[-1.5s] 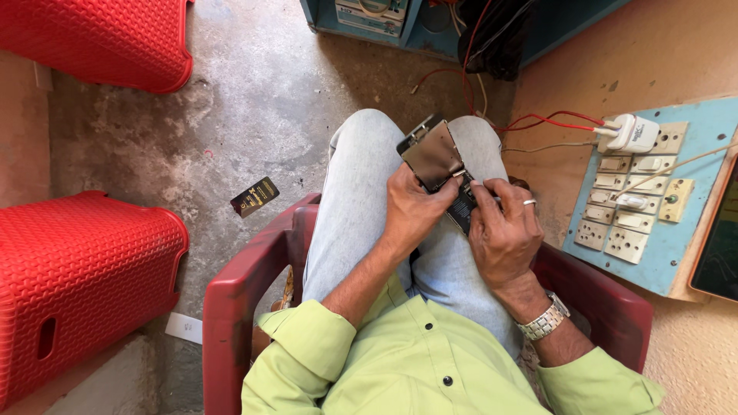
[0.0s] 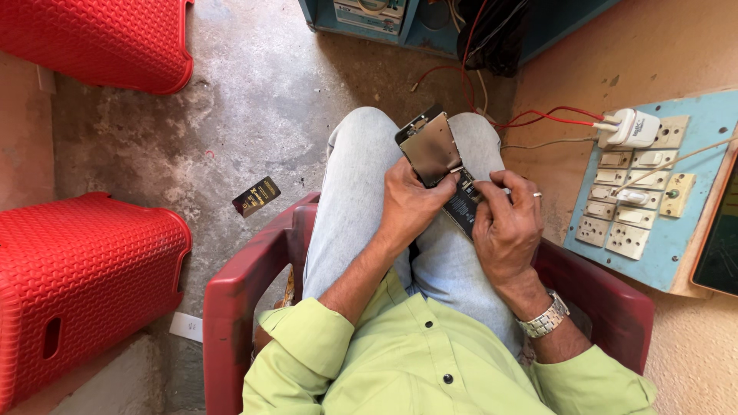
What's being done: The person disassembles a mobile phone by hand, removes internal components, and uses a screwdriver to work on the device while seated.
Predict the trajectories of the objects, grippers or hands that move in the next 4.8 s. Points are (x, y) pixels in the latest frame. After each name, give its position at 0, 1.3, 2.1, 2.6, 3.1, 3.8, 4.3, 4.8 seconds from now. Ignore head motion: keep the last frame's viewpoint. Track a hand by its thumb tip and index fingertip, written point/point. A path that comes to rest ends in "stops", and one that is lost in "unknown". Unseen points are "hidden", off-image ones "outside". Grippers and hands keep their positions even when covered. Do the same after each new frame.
right hand: (490, 198)/(482, 183) (474, 195)/(470, 179) (477, 195)/(470, 177) (479, 196)/(470, 177) (477, 192)/(470, 177) (480, 193)/(471, 179) (486, 193)/(482, 184) (478, 194)/(472, 178)

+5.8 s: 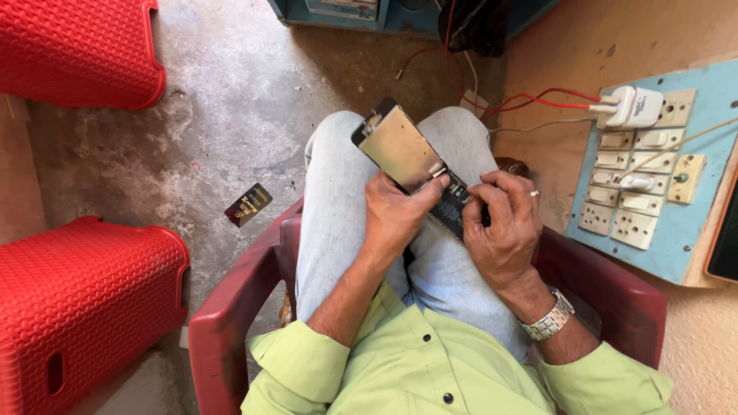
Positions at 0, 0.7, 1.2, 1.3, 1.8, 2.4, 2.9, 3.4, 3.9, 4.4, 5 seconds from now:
right hand: (477, 196)/(477, 188) (470, 200)/(461, 180) (471, 200)/(461, 181) (473, 201)/(463, 184) (469, 196)/(458, 180) (471, 195)/(471, 180) (465, 183)/(464, 171) (462, 178)/(459, 166) (458, 175)/(456, 160) stops

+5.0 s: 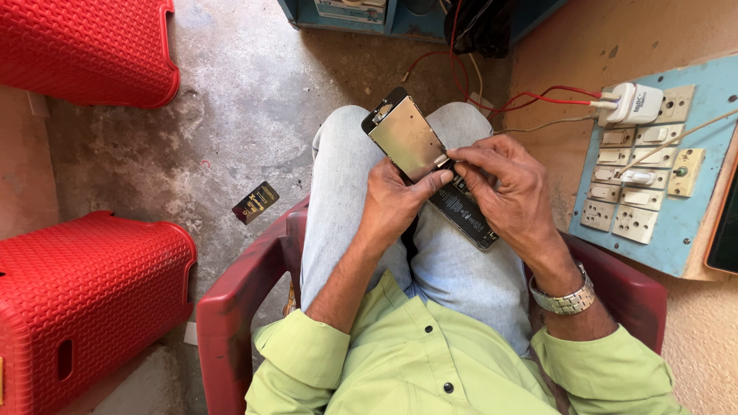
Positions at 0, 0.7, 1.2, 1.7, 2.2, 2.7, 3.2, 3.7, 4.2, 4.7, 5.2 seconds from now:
black smartphone with loose screen: (430, 168) (429, 168) (430, 168) (430, 168) (427, 167) (427, 165) (427, 169) (435, 180) (465, 207) (473, 212) (476, 210)
left hand: (446, 174)/(438, 163) (446, 174)/(437, 163) (445, 173)/(437, 165) (445, 173)/(439, 166) (442, 172)/(437, 163) (444, 169)/(438, 163) (443, 174)/(439, 168) (444, 178)/(435, 159) (445, 184)/(446, 155) (441, 210)/(461, 166) (445, 221)/(462, 161)
right hand: (457, 169)/(453, 151) (466, 183)/(470, 171) (467, 190)/(460, 173) (468, 191)/(458, 173) (465, 199)/(455, 172) (468, 193)/(455, 170) (468, 199)/(456, 179) (477, 189)/(477, 174) (478, 189)/(478, 178) (483, 189)/(478, 182) (488, 188)/(481, 182)

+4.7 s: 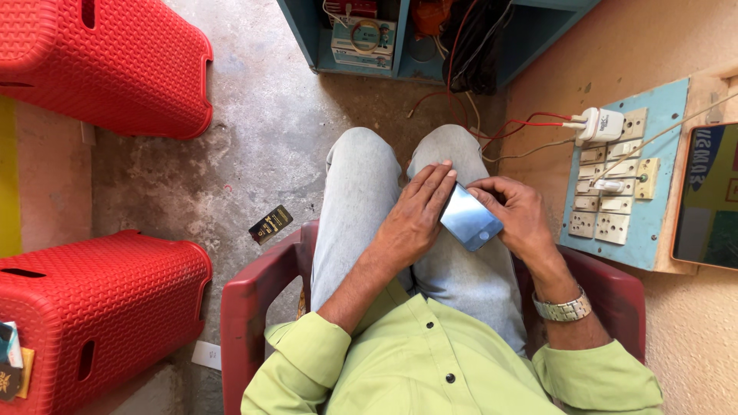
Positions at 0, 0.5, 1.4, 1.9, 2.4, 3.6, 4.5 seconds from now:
black smartphone with loose screen: (465, 213) (468, 213) (474, 224) (477, 240) (480, 247) (442, 110) hidden
left hand: (437, 212)/(452, 170) (441, 222)/(453, 167) (444, 238)/(462, 177) (442, 256)/(476, 197) (435, 281)/(476, 203) (406, 96)/(397, 14) unknown
right hand: (473, 193)/(469, 189) (479, 195)/(473, 190) (483, 200)/(472, 195) (485, 209)/(473, 204) (487, 208)/(475, 208) (459, 104)/(444, 106) outside

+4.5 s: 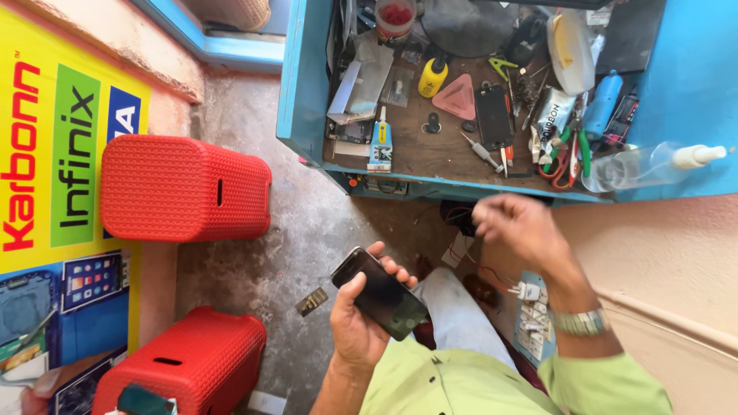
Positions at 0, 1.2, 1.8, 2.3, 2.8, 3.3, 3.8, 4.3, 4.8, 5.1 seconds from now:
black smartphone with loose screen: (379, 293) (410, 164) (406, 159) (398, 159) (395, 160) (395, 162) (390, 170) (390, 167) (411, 162) (412, 154)
spare black phone screen: (494, 116) (522, 116) (416, 136) stops
small silver screwdriver: (482, 152) (482, 152) (482, 152) (487, 147) (462, 141) stops
left hand: (359, 277)/(378, 248) (413, 139)/(429, 131) (415, 138)/(426, 124) (408, 143)/(418, 124) (406, 142)/(417, 124) (406, 146)/(416, 125) (400, 154)/(410, 132) (401, 153)/(413, 131) (419, 149)/(434, 124) (424, 136)/(445, 117)
right hand: (480, 213)/(476, 209) (516, 146)/(518, 146) (432, 164)/(443, 158) (482, 160)/(492, 161) (528, 103)/(543, 92) (524, 93)/(537, 87) (538, 98)/(536, 95) (525, 108)/(532, 100) (526, 168)/(524, 174) (511, 252)/(510, 252)

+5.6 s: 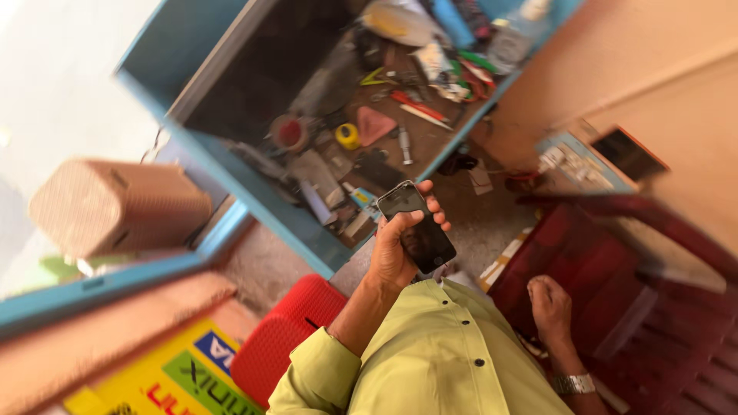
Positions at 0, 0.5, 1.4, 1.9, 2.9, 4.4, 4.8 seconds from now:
black smartphone with loose screen: (416, 227) (575, 331) outside outside outside outside outside
left hand: (418, 215)/(428, 184) (589, 327)/(610, 299) outside outside outside outside outside
right hand: (539, 282)/(531, 288) outside outside outside outside outside outside

